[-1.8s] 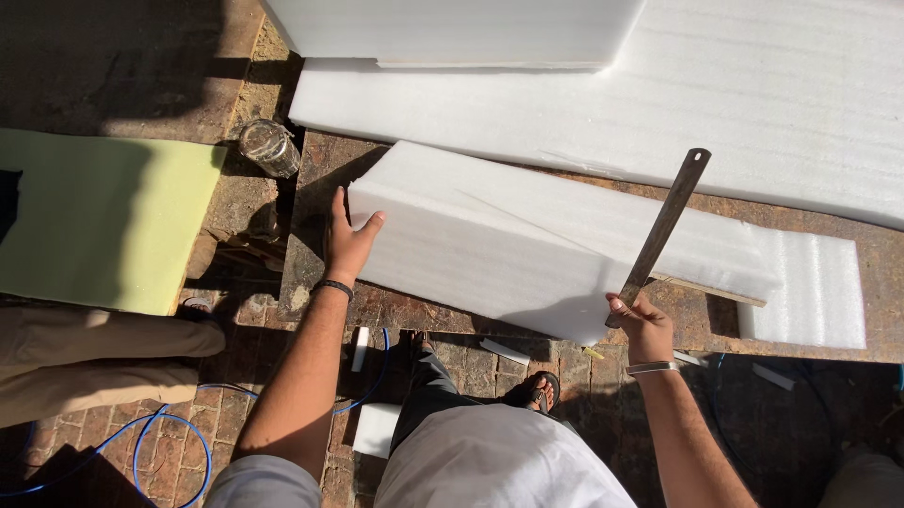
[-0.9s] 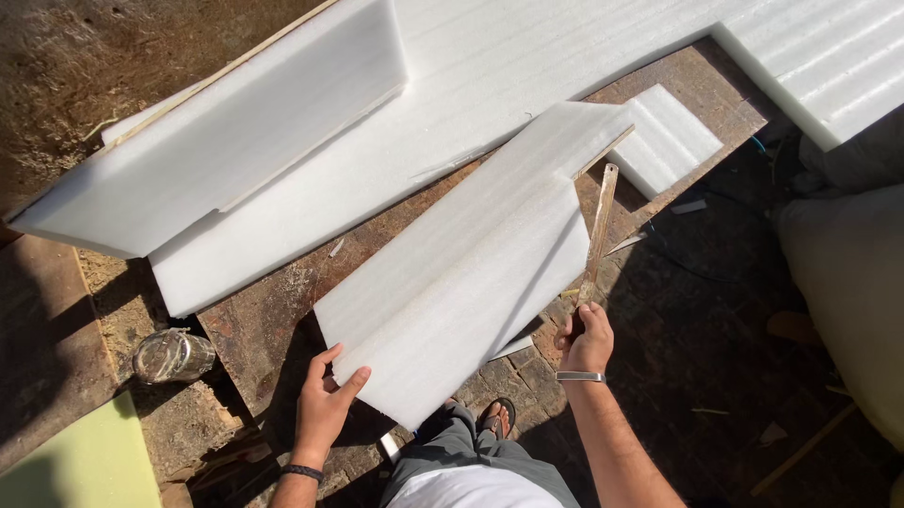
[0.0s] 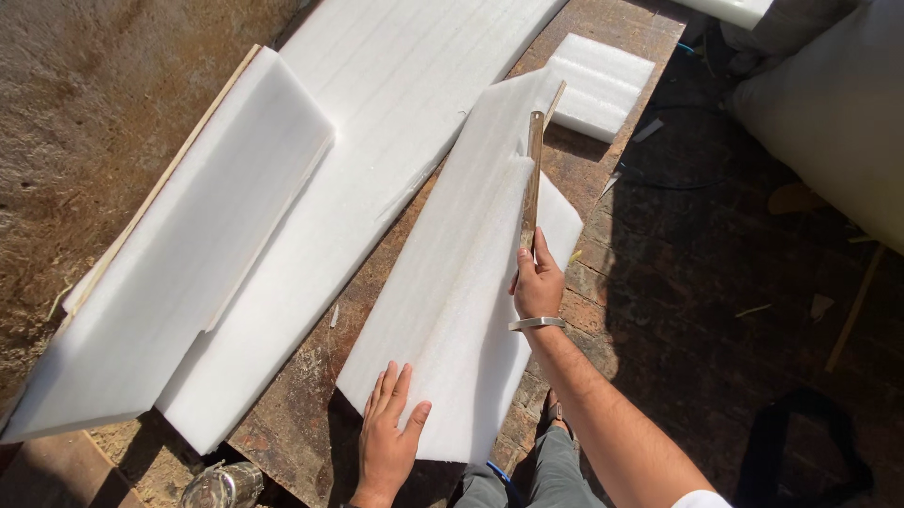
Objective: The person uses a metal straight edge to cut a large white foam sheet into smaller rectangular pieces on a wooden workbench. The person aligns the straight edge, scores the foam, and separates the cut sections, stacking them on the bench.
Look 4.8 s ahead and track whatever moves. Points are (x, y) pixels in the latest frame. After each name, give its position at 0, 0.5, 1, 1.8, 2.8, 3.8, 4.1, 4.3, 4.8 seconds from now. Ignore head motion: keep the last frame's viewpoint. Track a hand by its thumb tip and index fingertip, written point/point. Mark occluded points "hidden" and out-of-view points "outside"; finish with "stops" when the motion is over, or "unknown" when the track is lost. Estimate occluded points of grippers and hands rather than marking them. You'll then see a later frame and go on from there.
long metal straight-edge blade: (531, 186) (521, 174) (492, 216) (439, 336) (388, 456) (527, 249) (531, 185) (532, 202) (524, 206)
angled white foam-covered wooden panel: (463, 275) (465, 299) stops
left hand: (429, 403)/(408, 369) (431, 404)/(409, 367) (432, 402)/(410, 364) (350, 408)/(380, 359) (290, 395)/(350, 354) (415, 429)/(419, 394) stops
right hand: (522, 246)/(538, 224) (510, 248)/(527, 226) (482, 300)/(499, 275) (427, 436)/(451, 400) outside (514, 304)/(539, 274) (518, 241)/(542, 213) (519, 256)/(544, 227) (515, 257)/(537, 229)

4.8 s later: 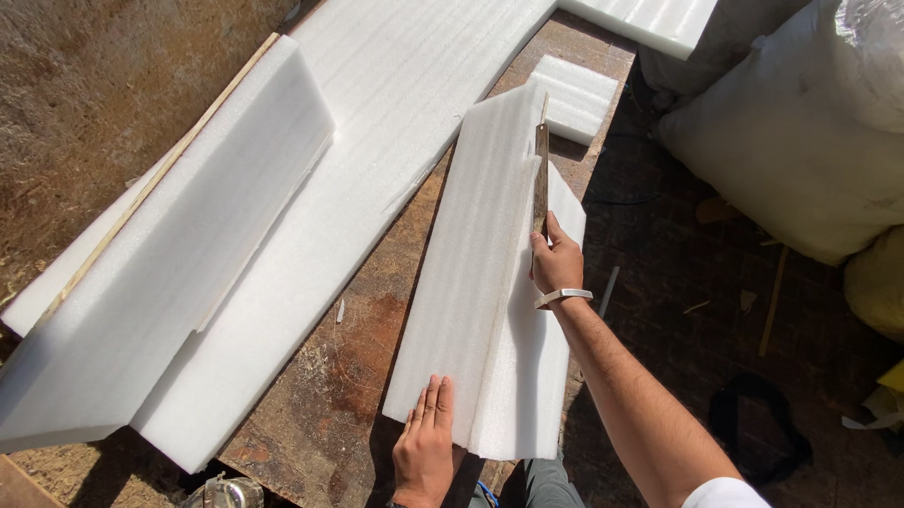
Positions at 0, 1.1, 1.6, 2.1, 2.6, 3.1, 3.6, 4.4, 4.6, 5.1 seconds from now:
long metal straight-edge blade: (541, 183) (529, 210) (525, 274) (513, 336) (504, 370) (492, 382) (488, 398) (619, 463) (596, 436) (540, 397)
thin white foam strip: hidden hidden (507, 275) (507, 275) (507, 275) (507, 275) (507, 275) (507, 275) (498, 275) (590, 391)
left hand: (438, 420)/(440, 379) (435, 417)/(442, 377) (438, 417)/(443, 376) (438, 413)/(444, 375) (436, 412)/(442, 373) (434, 408)/(439, 371) (431, 405)/(439, 365) (494, 424)/(466, 393) (475, 404)/(466, 402) outside
right hand: (536, 230)/(551, 206) (528, 274)/(545, 246) (520, 343)/(539, 313) (507, 402)/(528, 366) (494, 444)/(517, 403) (488, 468)/(511, 425) (475, 485)/(500, 441) outside/(630, 506) outside/(617, 482) (579, 478)/(577, 427)

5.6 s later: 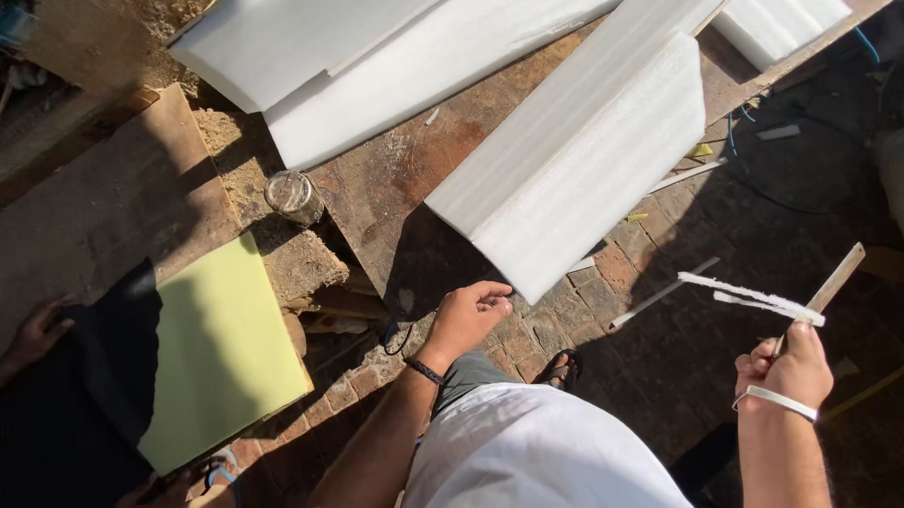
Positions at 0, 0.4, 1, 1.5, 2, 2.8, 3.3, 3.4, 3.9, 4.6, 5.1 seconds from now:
long metal straight-edge blade: (823, 296) (707, 275) (647, 211) (655, 155) (625, 119) (625, 128) (612, 120) (589, 128) (404, 212) (374, 222) (384, 219)
angled white foam-covered wooden panel: (586, 141) (586, 141) (586, 141) (586, 136) (591, 128) (489, 172) (495, 166) (498, 160) (494, 151) stops
thin white foam strip: (751, 296) (678, 366) hidden hidden hidden hidden hidden hidden hidden hidden hidden
left hand: (509, 308)/(508, 291) (505, 337)/(497, 316) (511, 252)/(487, 198) (510, 249)/(478, 207) (520, 243)/(501, 246) (381, 264)/(371, 267) (385, 256)/(336, 265) (388, 252)/(339, 244) (396, 261)/(349, 242) (391, 265)/(350, 244) (391, 267)/(348, 245)
right hand: (789, 322)/(775, 312) (726, 290)/(711, 291) (657, 248)/(647, 237) (654, 213)/(649, 214) (659, 169)/(658, 176) (650, 188)/(649, 193) (644, 188)/(643, 184) (630, 188)/(628, 183) (470, 185)/(459, 181) (431, 185)/(422, 187) (433, 191)/(425, 191)

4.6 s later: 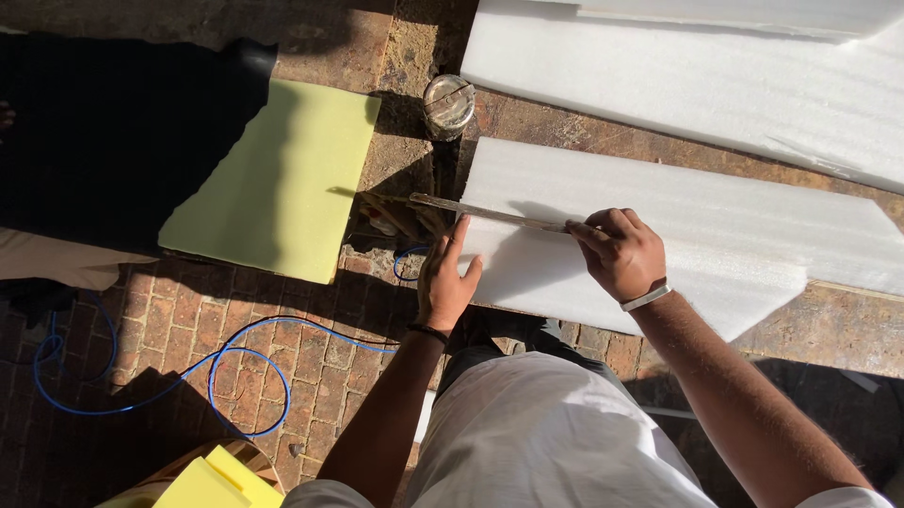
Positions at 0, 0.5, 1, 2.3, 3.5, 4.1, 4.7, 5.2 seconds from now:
long metal straight-edge blade: (501, 216) (510, 223) (495, 217) (671, 169) (664, 166) (660, 192) (836, 320) (788, 322)
left hand: (480, 258)/(464, 214) (478, 258)/(461, 213) (479, 257)/(462, 212) (509, 212)/(493, 193) (417, 242)/(411, 228) (460, 235)/(455, 231) (458, 251)/(446, 230) (546, 361)/(523, 330)
right hand: (580, 231)/(572, 227) (577, 237)/(570, 231) (574, 235)/(568, 228) (716, 231)/(721, 226) (708, 226)/(715, 219) (695, 280)/(699, 275) (756, 378)/(768, 381) (779, 411)/(789, 412)

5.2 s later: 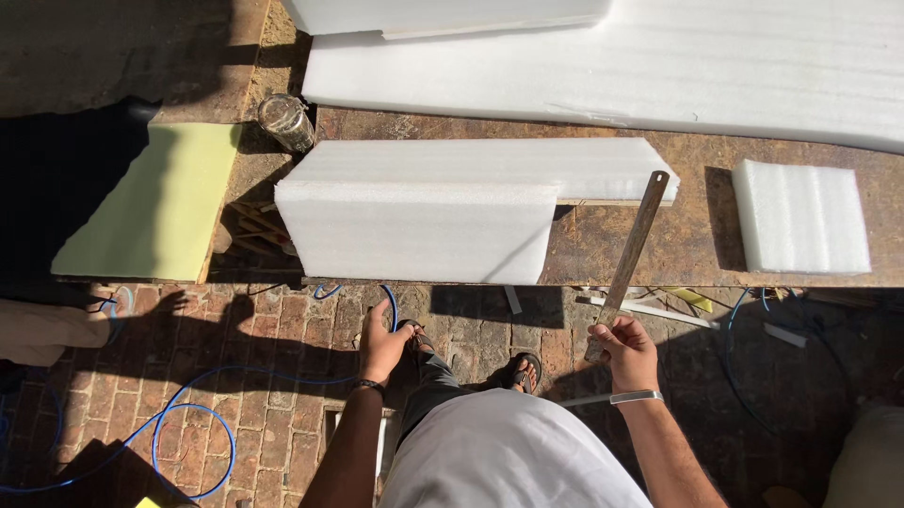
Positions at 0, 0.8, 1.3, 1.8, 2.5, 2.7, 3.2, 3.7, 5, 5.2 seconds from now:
long metal straight-edge blade: (629, 261) (515, 205) (495, 210) (521, 125) (469, 99) stops
small square white foam block: (802, 217) (802, 217) (802, 217) (802, 217) (802, 217) (802, 217) (802, 217) (802, 217) (788, 220) (784, 225)
left hand: (407, 325)/(384, 300) (338, 318)/(329, 305) (312, 243)/(304, 231) (324, 224)/(282, 211) (325, 234)/(306, 227) (324, 233)/(306, 226) (318, 210)/(274, 179) (412, 228)/(404, 181) (471, 370)/(447, 350) (480, 362)/(458, 341)
right hand: (600, 325)/(607, 324) (494, 271)/(501, 268) (457, 261)/(461, 259) (486, 138)/(479, 139) (445, 181)/(448, 178) (444, 178)/(447, 176) (443, 180)/(448, 177) (496, 232)/(499, 206) (785, 245)/(827, 246) (790, 249)/(813, 247)

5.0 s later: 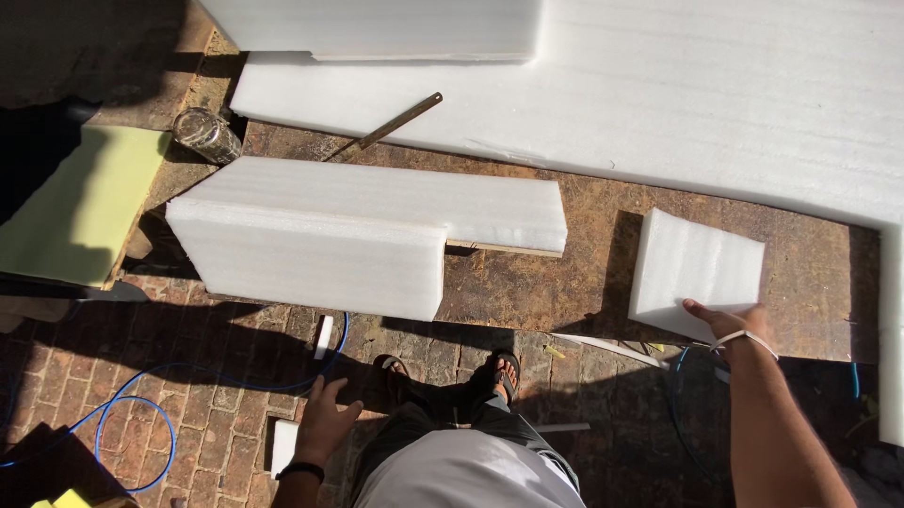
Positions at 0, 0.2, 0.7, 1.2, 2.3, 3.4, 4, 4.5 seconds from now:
small square white foam block: (696, 275) (691, 280) (735, 438) (580, 304) (291, 353) (377, 20) outside outside
left hand: (360, 401)/(343, 377) (368, 394)/(353, 370) (306, 409)/(297, 388) (267, 428)/(263, 410) (79, 413)/(142, 359) (166, 310)/(197, 290) (169, 228)/(188, 226) (207, 225)/(221, 224)
right hand: (686, 301)/(733, 305) (688, 307)/(717, 306) (757, 460)/(732, 439) (557, 368)/(555, 358) (290, 365)/(309, 369) (346, 10)/(352, 22) (415, 189)/(417, 192) (441, 242)/(468, 252)

